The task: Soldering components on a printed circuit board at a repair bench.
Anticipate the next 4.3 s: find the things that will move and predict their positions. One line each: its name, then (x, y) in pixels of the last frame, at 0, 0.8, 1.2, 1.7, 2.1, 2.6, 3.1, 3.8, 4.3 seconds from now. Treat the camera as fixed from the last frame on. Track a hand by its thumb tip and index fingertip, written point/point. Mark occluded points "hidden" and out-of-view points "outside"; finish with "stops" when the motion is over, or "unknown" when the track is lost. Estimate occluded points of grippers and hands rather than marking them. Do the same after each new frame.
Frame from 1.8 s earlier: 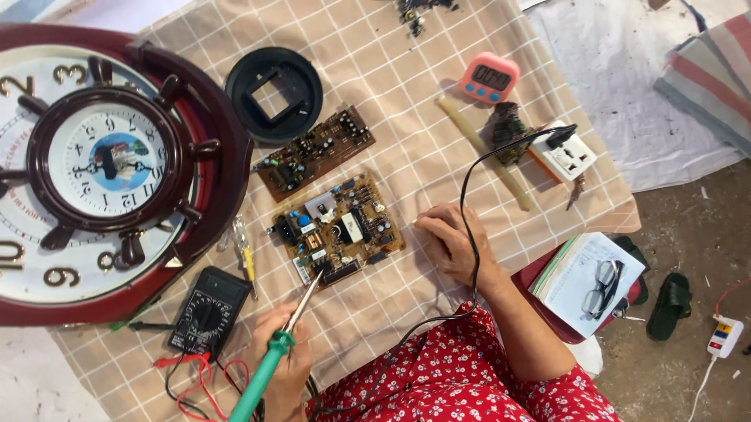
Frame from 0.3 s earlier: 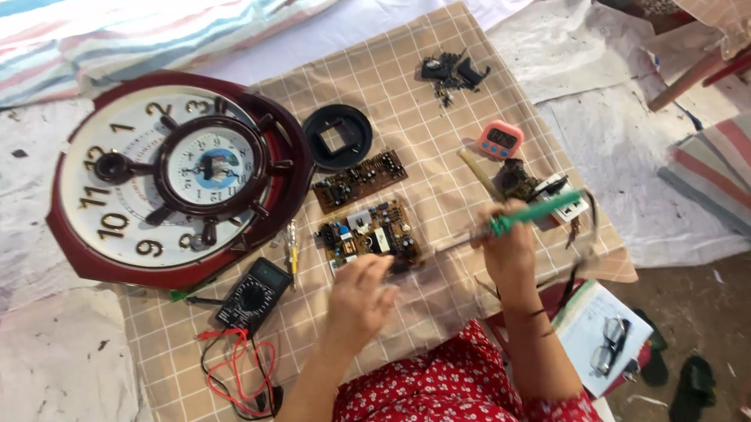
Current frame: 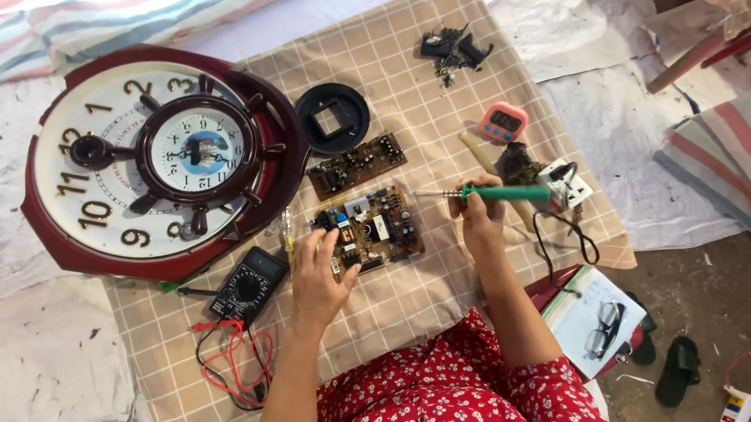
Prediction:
green-handled soldering iron: (483, 193) (469, 200) (473, 205) (472, 207) (473, 205) (474, 205) (470, 204) (468, 206) (482, 205)
left hand: (356, 260)/(336, 230) (366, 272)/(337, 234) (365, 271)/(338, 236) (365, 271)/(339, 237) (365, 271)/(340, 238) (401, 295)/(388, 268) (370, 261)/(337, 213) (368, 271)/(337, 217) (369, 271)/(340, 218)
right hand: (471, 194)/(479, 185) (464, 194)/(456, 190) (465, 197)/(451, 196) (458, 201)/(450, 201) (459, 202)/(450, 203) (461, 198)/(451, 199) (462, 197)/(451, 198) (461, 198)/(451, 200) (476, 196)/(466, 199)

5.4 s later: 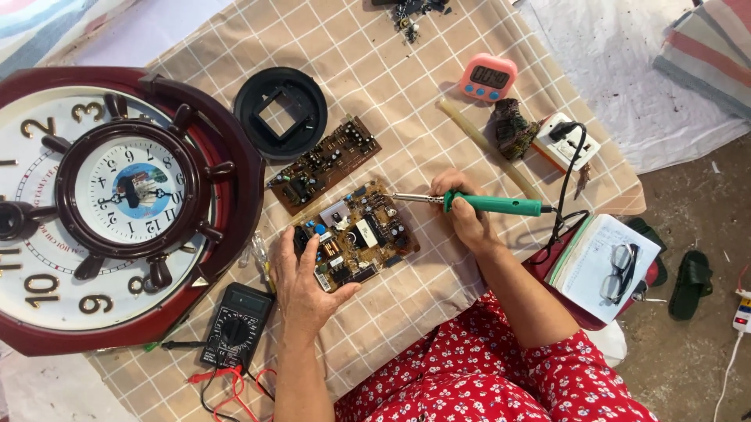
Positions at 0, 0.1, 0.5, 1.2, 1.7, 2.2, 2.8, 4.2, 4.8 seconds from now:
right hand: (455, 200)/(439, 195) (455, 199)/(439, 196) (467, 186)/(455, 188) (455, 194)/(441, 190) (455, 195)/(444, 196) (460, 191)/(450, 193) (450, 193)/(441, 194) (464, 184)/(454, 186) (453, 190)/(442, 188)

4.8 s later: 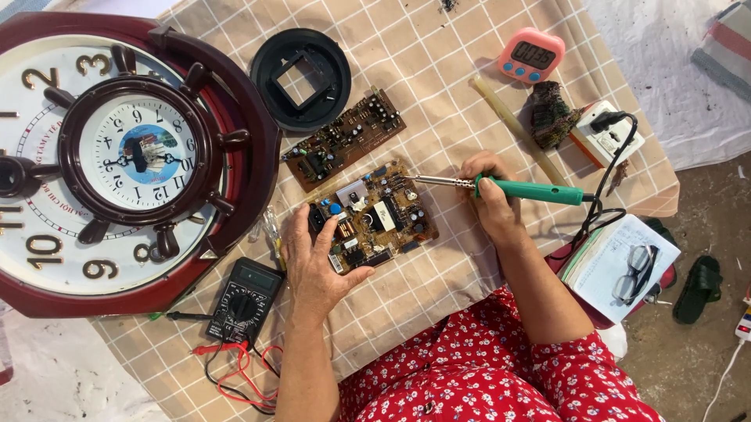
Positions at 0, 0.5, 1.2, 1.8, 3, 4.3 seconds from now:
green-handled soldering iron: (495, 188) (495, 188) (509, 184) (493, 190) (510, 181) (494, 189)
right hand: (485, 180)/(471, 176) (485, 181)/(469, 177) (501, 175)/(487, 176) (480, 186)/(467, 184) (504, 168)/(492, 167) (483, 182)/(466, 177)

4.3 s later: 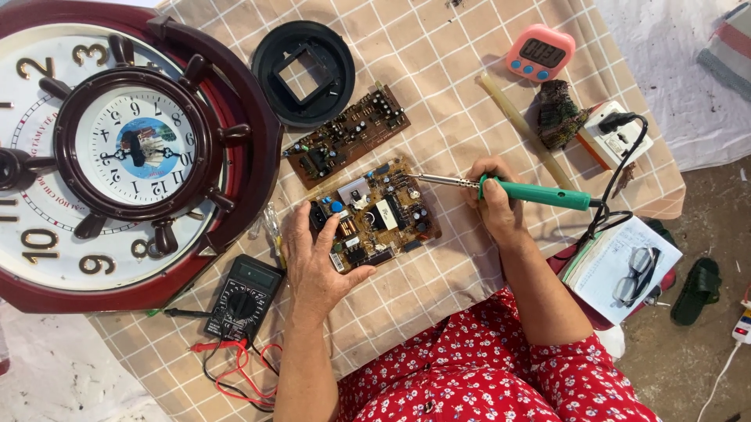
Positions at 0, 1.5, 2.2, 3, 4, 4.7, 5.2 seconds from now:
green-handled soldering iron: (500, 189) (498, 190) (511, 197) (522, 198) (509, 197) (509, 220) (519, 195)
right hand: (489, 181)/(471, 176) (485, 182)/(471, 183) (502, 187)/(485, 191) (509, 189)/(492, 193) (496, 189)/(484, 196) (486, 213)/(478, 213) (508, 183)/(493, 195)

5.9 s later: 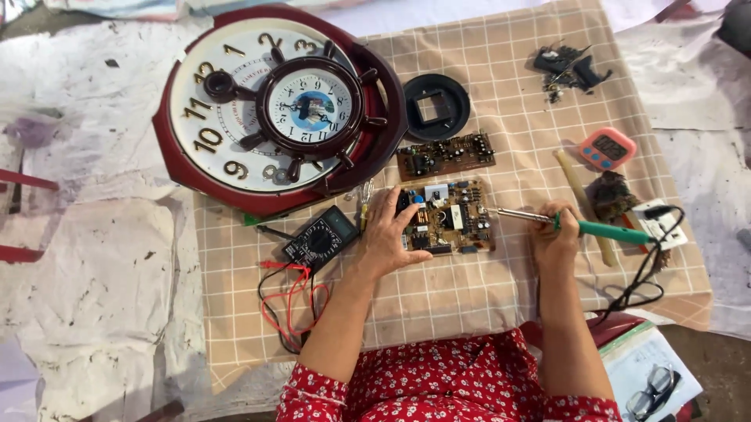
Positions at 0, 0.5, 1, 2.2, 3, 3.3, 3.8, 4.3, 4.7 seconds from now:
green-handled soldering iron: (571, 225) (562, 222) (593, 208) (563, 182) (567, 188) (580, 186) (575, 185) (580, 185) (570, 188)
left hand: (434, 261)/(417, 207) (450, 322)/(442, 288) (442, 304)/(443, 275) (406, 210)/(398, 188) (409, 203)/(413, 183) stops
right hand: (565, 210)/(553, 216) (555, 204)/(543, 213) (577, 203)/(577, 193) (559, 178)/(549, 175) (566, 181)/(551, 179) (580, 179)/(564, 180) (573, 179)/(560, 178) (580, 178)/(566, 176) (567, 179)/(554, 180)

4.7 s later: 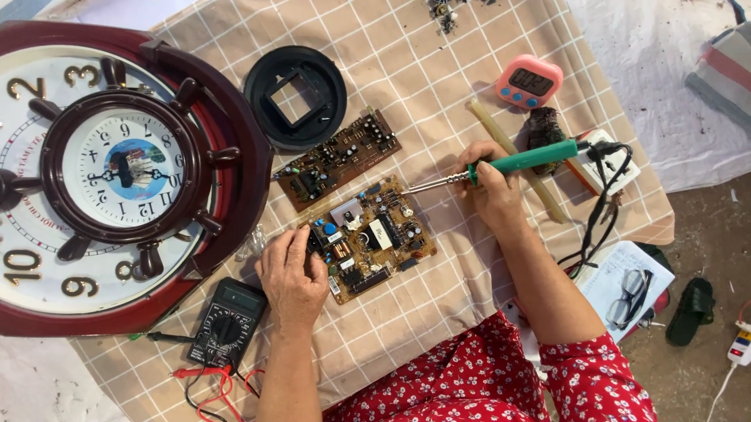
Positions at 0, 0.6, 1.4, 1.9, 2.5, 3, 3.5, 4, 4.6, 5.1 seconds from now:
green-handled soldering iron: (490, 169) (497, 184) (487, 173) (501, 173) (490, 173) (492, 180) (500, 178) (486, 179) (491, 181) (497, 178)
right hand: (484, 162)/(471, 160) (488, 181)/(472, 178) (480, 169)/(464, 165) (492, 166)/(477, 167) (485, 169)/(468, 166) (483, 173)/(468, 173) (489, 170)/(474, 176) (476, 173)/(462, 177) (481, 171)/(470, 177) (489, 167)/(475, 174)

